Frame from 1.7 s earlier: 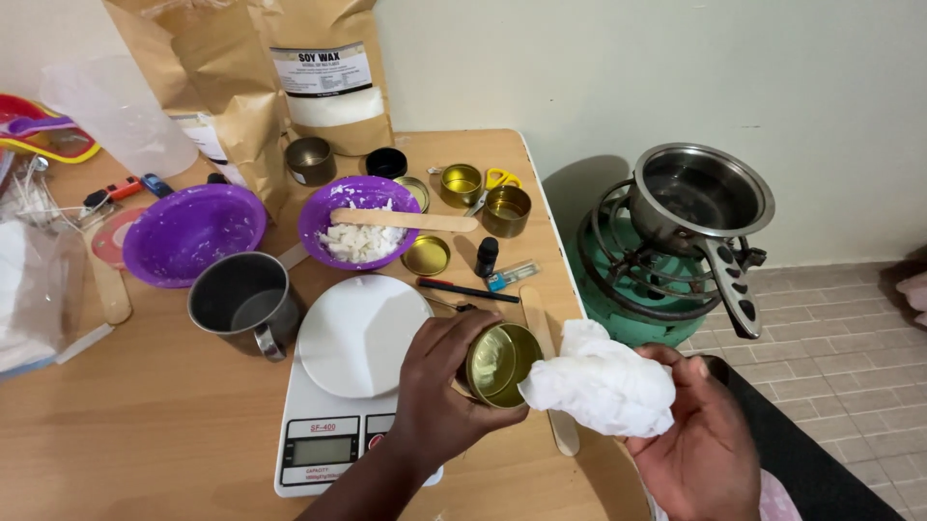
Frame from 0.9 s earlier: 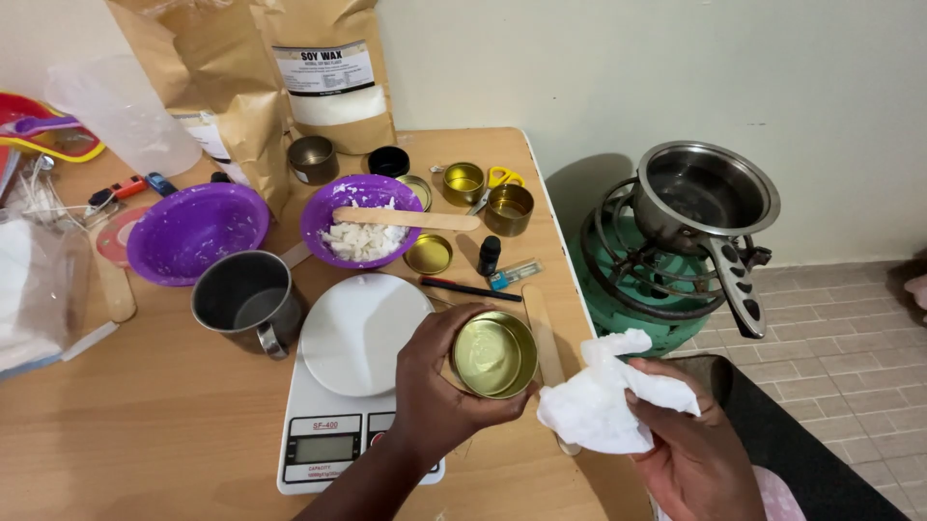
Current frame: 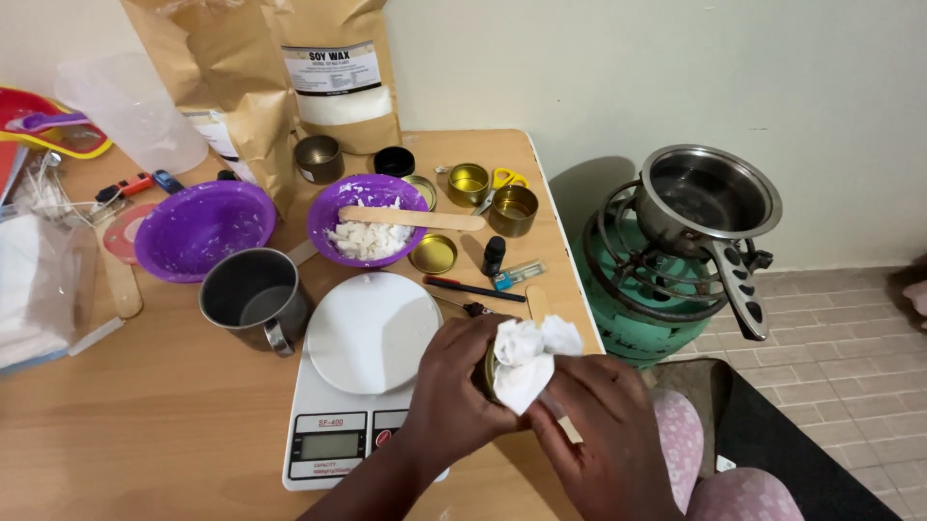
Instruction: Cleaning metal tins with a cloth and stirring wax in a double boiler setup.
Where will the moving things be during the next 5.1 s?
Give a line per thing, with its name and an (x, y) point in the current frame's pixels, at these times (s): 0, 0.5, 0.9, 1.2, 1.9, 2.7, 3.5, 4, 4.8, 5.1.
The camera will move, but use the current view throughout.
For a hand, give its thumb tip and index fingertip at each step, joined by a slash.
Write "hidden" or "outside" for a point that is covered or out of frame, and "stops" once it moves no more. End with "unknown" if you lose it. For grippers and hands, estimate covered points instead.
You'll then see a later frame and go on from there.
gold metal tin: (494, 373) (516, 374) (520, 378) (517, 380) (517, 372) (521, 375) (519, 378) (522, 369) (513, 386) (514, 394)
white cloth: (527, 357) (525, 366) (538, 364) (532, 364) (521, 362) (521, 386) (516, 381) (519, 392) (521, 381) (512, 387)
left hand: (543, 404)/(518, 327) (537, 417)/(530, 338) (535, 407)/(529, 342) (529, 393)/(527, 343) (508, 378)/(521, 332) (551, 418)/(526, 335) (513, 423)/(530, 344) (524, 386)/(522, 332) (535, 424)/(536, 362) (530, 439)/(535, 370)
right hand: (535, 405)/(534, 377) (520, 432)/(501, 438) (474, 448)/(513, 423) (496, 437)/(491, 422) (457, 450)/(503, 391) (539, 436)/(512, 436) (469, 431)/(504, 421) (513, 428)/(497, 411) (590, 421)/(536, 392) (583, 389)/(543, 378)

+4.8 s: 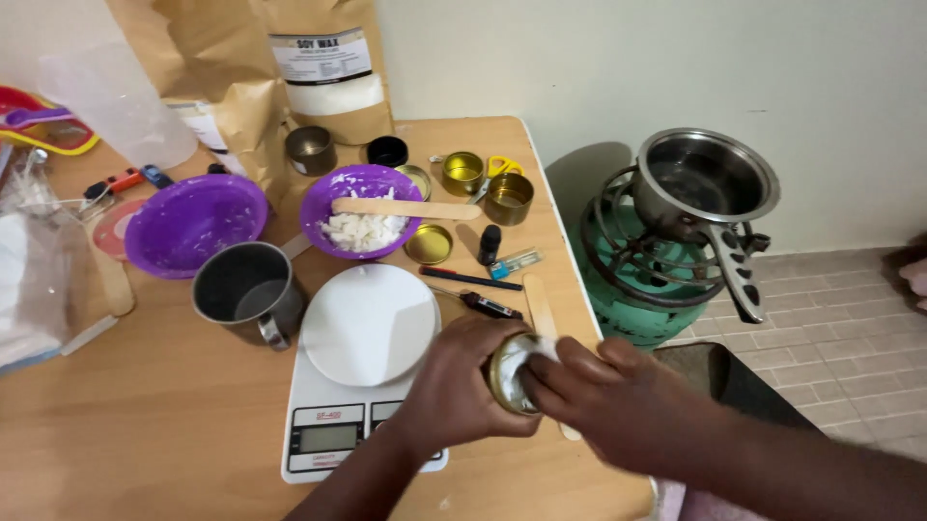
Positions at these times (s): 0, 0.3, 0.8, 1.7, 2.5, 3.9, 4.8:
gold metal tin: (510, 373) (511, 381) (517, 362) (497, 344) (499, 351) (492, 367) (502, 381)
white cloth: (519, 368) (509, 374) (525, 386) (509, 337) (631, 293) (588, 349) (589, 367)
left hand: (533, 410)/(533, 349) (527, 425)/(532, 356) (529, 396)/(528, 327) (480, 343)/(502, 307) (537, 367)/(503, 300) (503, 421)/(527, 344) (500, 420)/(545, 360)
right hand: (588, 406)/(534, 378) (580, 375)/(541, 365) (566, 430)/(530, 411) (503, 408)/(496, 377) (643, 342)/(672, 363) (634, 344)/(637, 334) (615, 346)/(607, 329)

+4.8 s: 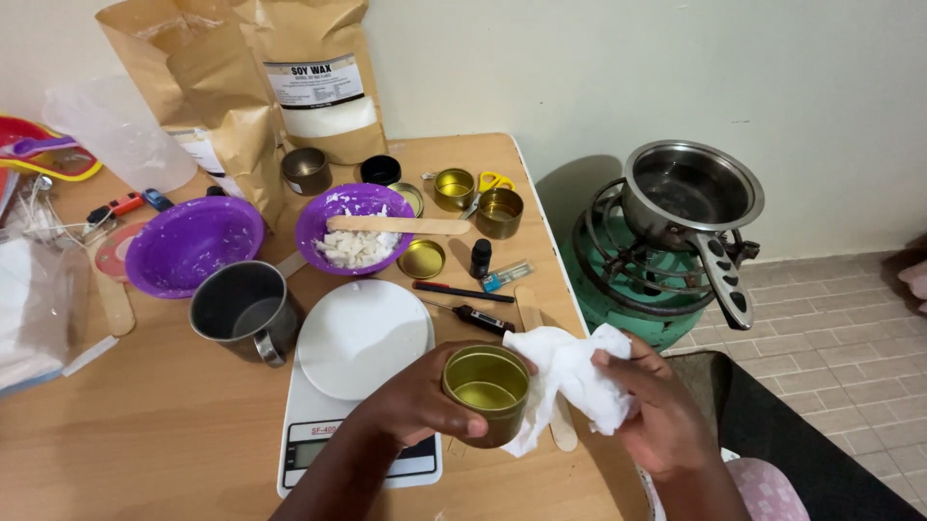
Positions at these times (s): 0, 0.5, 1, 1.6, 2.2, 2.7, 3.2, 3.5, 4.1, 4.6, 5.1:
gold metal tin: (485, 392) (453, 352) (417, 340) (491, 384) (474, 394) stops
white cloth: (572, 376) (589, 375) (596, 372) (601, 356) (549, 377) (517, 381) (502, 393) (497, 369) (572, 372) (550, 356) (566, 341)
left hand: (481, 430)/(528, 370) (460, 376)/(495, 319) (409, 362)/(462, 303) (499, 427)/(503, 337) (491, 382)/(493, 305) (471, 337)/(477, 313) (470, 326)/(481, 310) (455, 316)/(468, 299) (472, 357)/(486, 372) (464, 331)/(480, 308) (449, 318)/(451, 282)
right hand: (599, 356)/(592, 340) (627, 348)/(631, 324) (648, 349)/(645, 321) (661, 336)/(658, 306) (592, 336)/(576, 311) (588, 340)/(554, 328) (562, 357)/(544, 340) (589, 344)/(577, 349) (670, 314)/(649, 304) (639, 347)/(619, 310) (687, 325)/(677, 294)

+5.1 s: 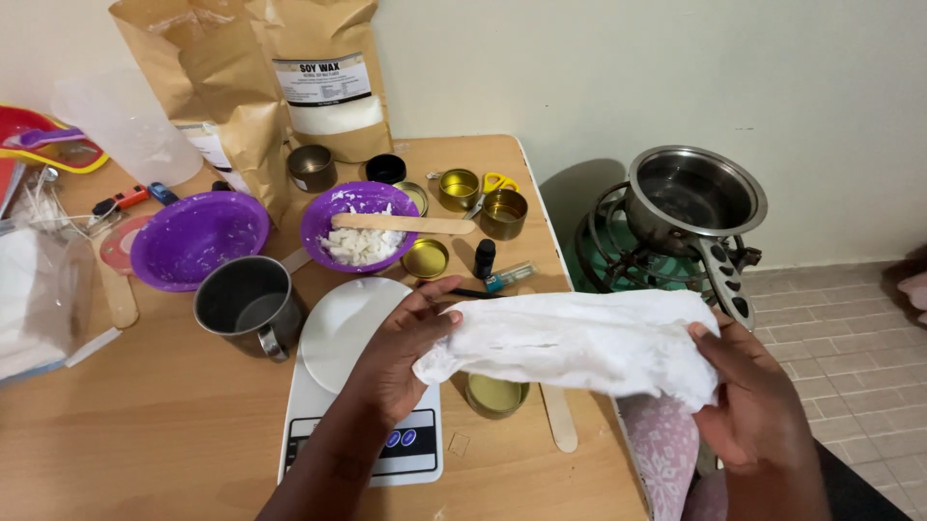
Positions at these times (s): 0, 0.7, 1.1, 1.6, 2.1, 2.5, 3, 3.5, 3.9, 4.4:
gold metal tin: (495, 392) (495, 392) (495, 392) (495, 392) (495, 392) (495, 392) (495, 392) (505, 382) (521, 344) (518, 339)
white cloth: (572, 343) (568, 350) (589, 366) (586, 395) (548, 375) (499, 376) (577, 341) (622, 334) (597, 340) (523, 368)
left hand: (457, 318)/(459, 282) (504, 380)/(487, 307) (518, 392)/(512, 332) (545, 429)/(535, 388) (521, 412)/(520, 361) (486, 350)/(512, 358) (477, 339)/(514, 348) (503, 427)/(498, 407) (522, 383)/(511, 386) (512, 398)/(512, 412)
right hand: (694, 330)/(684, 299) (660, 377)/(662, 337) (680, 369)/(674, 353) (660, 351)/(651, 321) (549, 383)/(583, 330) (539, 417)/(504, 358) (574, 364)/(573, 338) (633, 344)/(637, 316) (596, 380)/(601, 330) (553, 385)/(515, 329)

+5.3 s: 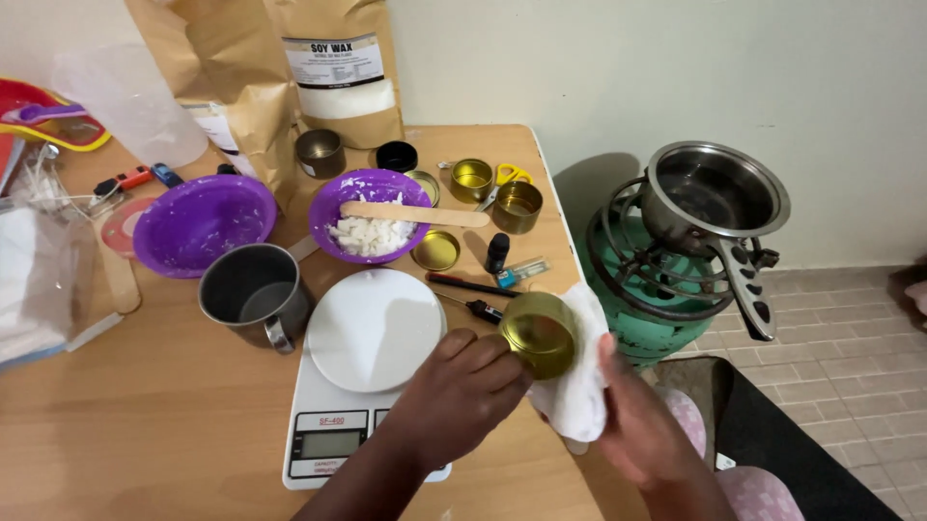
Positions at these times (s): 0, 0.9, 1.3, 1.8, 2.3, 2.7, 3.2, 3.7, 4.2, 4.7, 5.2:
gold metal tin: (539, 334) (515, 360) (495, 367) (486, 360) (476, 370) (475, 343) (483, 373) (509, 373) (465, 310) (611, 305) (551, 300)
white cloth: (579, 376) (569, 357) (496, 410) (486, 377) (487, 407) (476, 379) (498, 391) (544, 353) (497, 396) stops
left hand: (513, 378)/(523, 375) (536, 402)/(536, 300) (468, 310)/(509, 339) (466, 320)/(493, 331) (460, 325)/(484, 336) (449, 322)/(483, 332) (461, 325)/(487, 336) (507, 355)/(515, 354) (419, 270)/(457, 252) (522, 272)/(575, 258) (510, 276)/(523, 267)
right hand: (608, 366)/(550, 327) (548, 422)/(546, 372) (497, 464)/(496, 454) (484, 430)/(478, 381) (479, 454)/(479, 439) (469, 432)/(469, 398) (493, 425)/(505, 427) (535, 365)/(544, 377) (521, 396)/(516, 340) (682, 340)/(649, 341) (570, 404)/(596, 373)

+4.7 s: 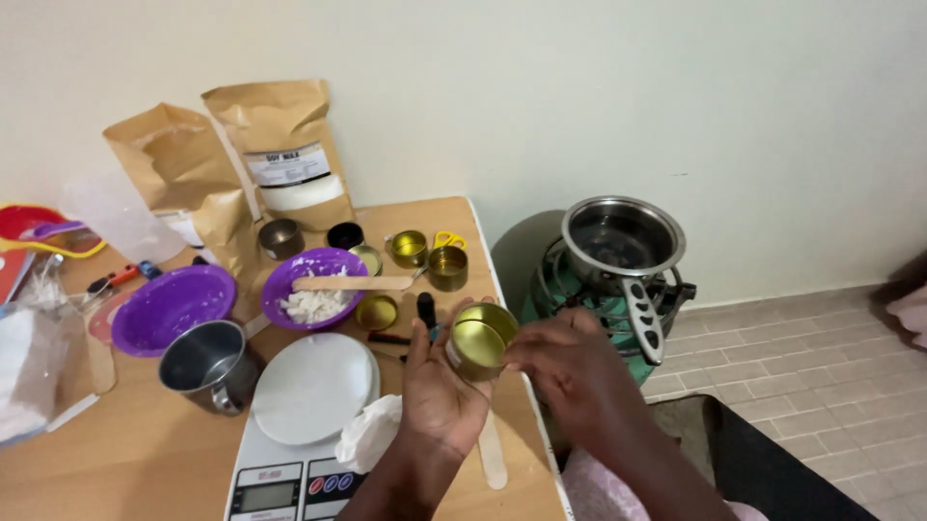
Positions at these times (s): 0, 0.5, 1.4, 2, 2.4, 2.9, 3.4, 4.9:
gold metal tin: (481, 340) (441, 341) (484, 331) (600, 265) (636, 226) (631, 222) (620, 231) (630, 209)
flat wooden stick: (491, 452) (491, 452) (555, 396) (668, 321) (682, 258) (676, 230) (666, 190) (640, 171)
left hand: (419, 320)/(465, 305) (403, 323)/(421, 316) (469, 307)/(473, 304) (563, 230)/(571, 248) (556, 301)/(562, 300) (601, 310)/(612, 331) (603, 325)/(611, 343) (605, 327)/(614, 346)
right hand: (527, 362)/(502, 366) (481, 435)/(510, 406) (596, 424)/(584, 427) (699, 360)/(689, 366) (720, 304)/(719, 312) (715, 267)/(707, 277) (706, 214)/(706, 235) (682, 194)/(676, 208)

